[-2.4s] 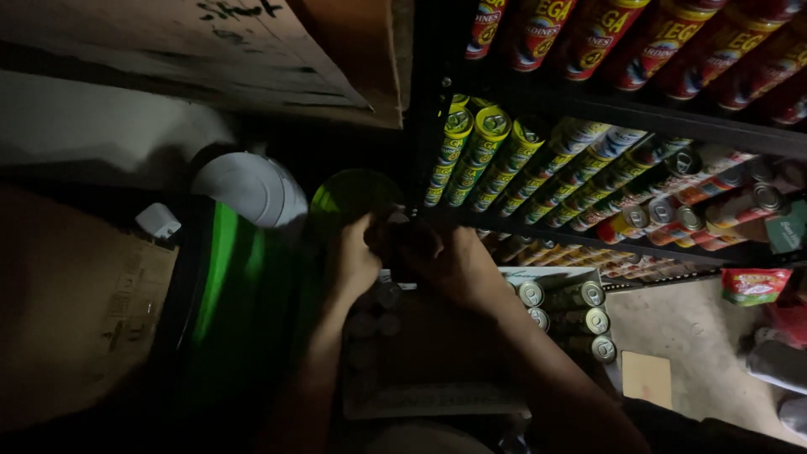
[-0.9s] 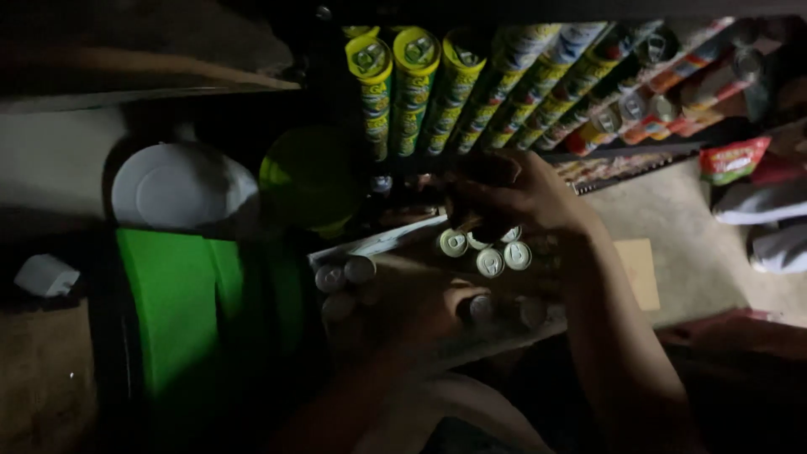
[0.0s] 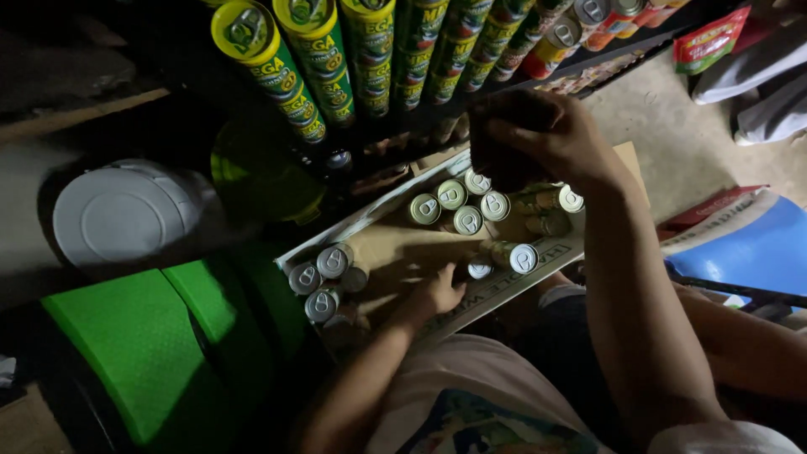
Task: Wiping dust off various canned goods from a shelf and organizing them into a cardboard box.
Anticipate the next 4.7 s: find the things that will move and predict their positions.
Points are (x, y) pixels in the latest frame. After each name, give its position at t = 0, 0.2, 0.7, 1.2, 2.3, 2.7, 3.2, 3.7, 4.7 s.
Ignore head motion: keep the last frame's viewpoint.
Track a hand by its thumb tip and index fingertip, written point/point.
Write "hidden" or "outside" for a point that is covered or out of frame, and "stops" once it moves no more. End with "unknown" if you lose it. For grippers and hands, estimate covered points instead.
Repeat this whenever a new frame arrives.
dark brown cloth: (507, 136) (507, 137) (511, 138) (514, 146) (539, 184) (644, 140) outside outside (553, 164)
green Fresca tuna can: hidden hidden hidden hidden hidden outside outside outside (431, 213)
left hand: (467, 287)/(454, 271) (463, 289)/(450, 270) (491, 304)/(461, 276) (485, 331)/(457, 302) (433, 299)/(424, 304) (559, 211)/(533, 205) outside outside (460, 207)/(457, 189)
right hand: (482, 144)/(490, 111) (493, 144)/(493, 118) (502, 146)/(497, 118) (500, 153)/(497, 130) (536, 183)/(529, 158) (644, 135)/(648, 117) outside outside (547, 157)/(548, 111)

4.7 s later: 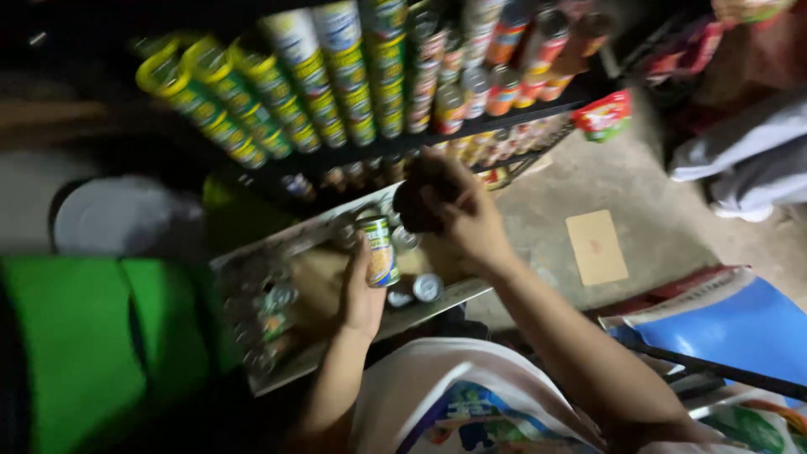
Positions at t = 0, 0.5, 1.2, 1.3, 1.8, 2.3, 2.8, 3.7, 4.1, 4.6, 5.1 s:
dark brown cloth: (420, 202) (322, 259) (335, 228) (333, 225) (327, 249) (347, 252) (398, 239) (394, 261) (422, 237) (405, 247) (470, 248)
green Fresca tuna can: (378, 251) (348, 250) (353, 221) (354, 217) (358, 194) (322, 195) (341, 199) (353, 214) (363, 237) (373, 244) (397, 293)
left hand: (366, 239)/(378, 225) (325, 227)/(341, 216) (333, 207)/(348, 196) (331, 202)/(346, 192) (330, 191)/(354, 188) (277, 198)/(315, 183) (308, 197)/(337, 180) (330, 213)/(348, 202) (368, 226)/(345, 204) (388, 269)/(376, 225) (416, 318)/(405, 278)
right hand: (412, 195)/(415, 158) (348, 291)/(318, 223) (360, 246)/(317, 190) (349, 247)/(334, 189) (337, 285)/(331, 216) (365, 261)/(361, 225) (377, 250)/(389, 226) (375, 272)/(386, 253) (413, 234)/(424, 222) (402, 267)/(403, 243) (463, 238)/(472, 232)

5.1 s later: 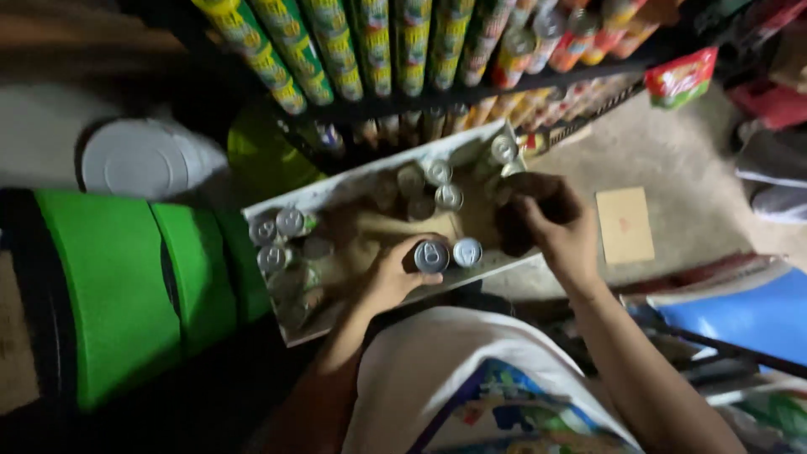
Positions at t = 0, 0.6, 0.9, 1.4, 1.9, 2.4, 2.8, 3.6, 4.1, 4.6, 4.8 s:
dark brown cloth: (520, 214) (525, 242) (523, 237) (700, 117) outside outside (577, 122) (399, 152) (427, 183) (402, 183) (405, 154)
green Fresca tuna can: hidden hidden hidden outside outside outside (493, 130) (395, 180) (400, 155) (404, 135) (401, 137)
left hand: (452, 283)/(442, 242) (447, 278)/(441, 254) (443, 285)/(433, 259) (525, 232)/(543, 192) outside outside (517, 122)/(489, 92) (385, 171)/(404, 166) (398, 152)/(423, 159) (368, 176)/(380, 149) (386, 155)/(408, 154)
right hand: (513, 203)/(523, 197) (513, 229)/(523, 235) (506, 220)/(516, 224) (671, 129)/(738, 74) outside outside (624, 55)/(597, 56) (404, 168)/(388, 104) (438, 220)/(429, 164) (428, 240)/(394, 170) (433, 186)/(404, 114)

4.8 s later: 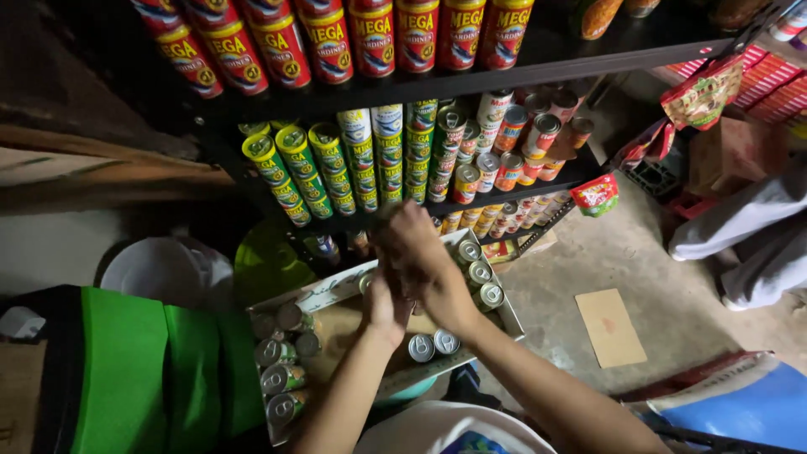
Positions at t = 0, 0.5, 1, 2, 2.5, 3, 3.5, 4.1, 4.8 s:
dark brown cloth: (396, 246) (402, 243) (423, 277) (436, 281) (439, 287) (425, 281) (416, 292) (487, 295) (508, 302)
green Fresca tuna can: (393, 238) (388, 242) (381, 248) (386, 260) (389, 260) (396, 282) (382, 308) (397, 352) hidden
left hand: (381, 252)/(399, 251) (381, 221)/(403, 222) (390, 238)/(399, 239) (387, 250)/(400, 246) (395, 253)/(388, 241) (422, 299)/(412, 256) (409, 322)/(397, 292) (400, 355)/(399, 344) (366, 367)/(373, 324)
right hand: (419, 269)/(394, 217) (422, 268)/(407, 213) (424, 304)/(421, 270) (419, 299)/(429, 272) (419, 300)/(426, 281) (418, 297)/(424, 281) (411, 313)/(413, 284) (477, 300)/(480, 281) (495, 298)/(498, 292)

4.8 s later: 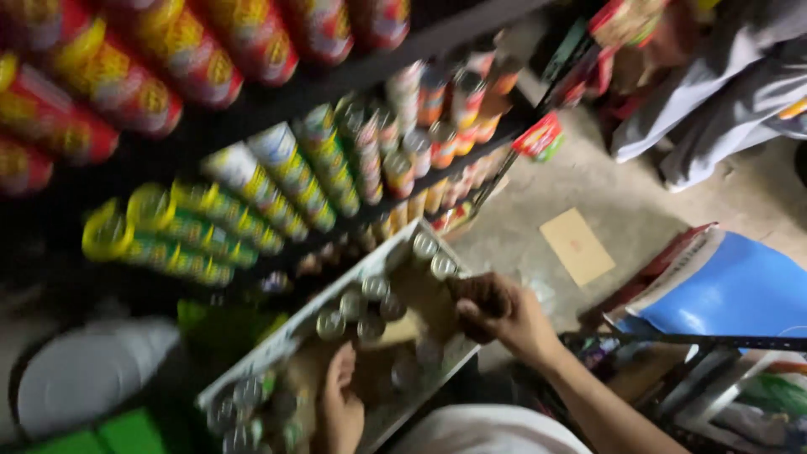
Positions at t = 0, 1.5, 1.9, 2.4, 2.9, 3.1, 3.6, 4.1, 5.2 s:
dark brown cloth: (479, 309) (499, 242) (325, 378) (283, 407) (302, 355) (303, 382) (291, 371) (283, 349) (344, 334)
green Fresca tuna can: hidden (476, 279) (424, 308) (377, 335) (343, 354) hidden hidden hidden (292, 327)
left hand: (355, 398)/(349, 353) (478, 302)/(455, 245) (352, 357)/(367, 339) (308, 373)/(317, 349) (311, 349)/(325, 328) (309, 332)/(319, 320) (280, 332)/(315, 307) (296, 321)/(316, 310) (289, 326)/(301, 315)
right hand: (465, 309)/(467, 300) (506, 225)/(477, 206) (386, 416)/(315, 396) (315, 416)/(264, 398) (313, 367)/(295, 324) (343, 412)/(284, 385) (303, 383)/(261, 349) (291, 355)/(257, 317) (340, 353)/(318, 323)

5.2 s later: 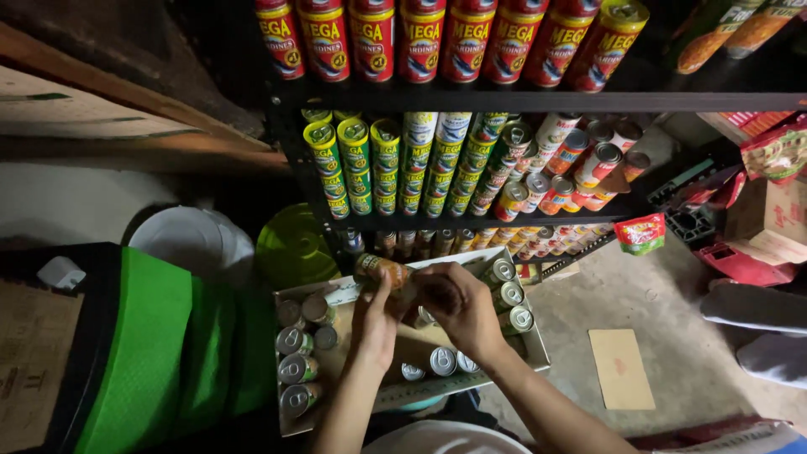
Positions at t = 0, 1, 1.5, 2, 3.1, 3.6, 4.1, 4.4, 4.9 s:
dark brown cloth: (432, 294) (447, 287) (452, 290) (467, 326) (485, 336) (607, 242) (784, 189) (746, 201) (537, 269)
green Fresca tuna can: (383, 274) (409, 293) (418, 289) (381, 322) (372, 307) hidden hidden hidden hidden
green Fresca tuna can: (704, 38) (704, 38) (704, 38) (704, 38) (704, 38) (704, 38) (714, 47) (718, 56) (496, 280)
left hand: (390, 269)/(390, 270) (435, 301)/(426, 263) (417, 305)/(421, 266) (396, 328)/(382, 312) (380, 314)/(359, 321) (548, 268)/(561, 272) (728, 49)/(736, 21) (711, 58)/(753, 16) (487, 254)/(494, 265)
right hand: (420, 308)/(418, 274) (442, 282)/(438, 278) (438, 306)/(442, 299) (444, 311)/(449, 303) (465, 313)/(469, 307) (643, 221)/(625, 217) outside (806, 184)/(785, 174) (552, 281)/(520, 235)

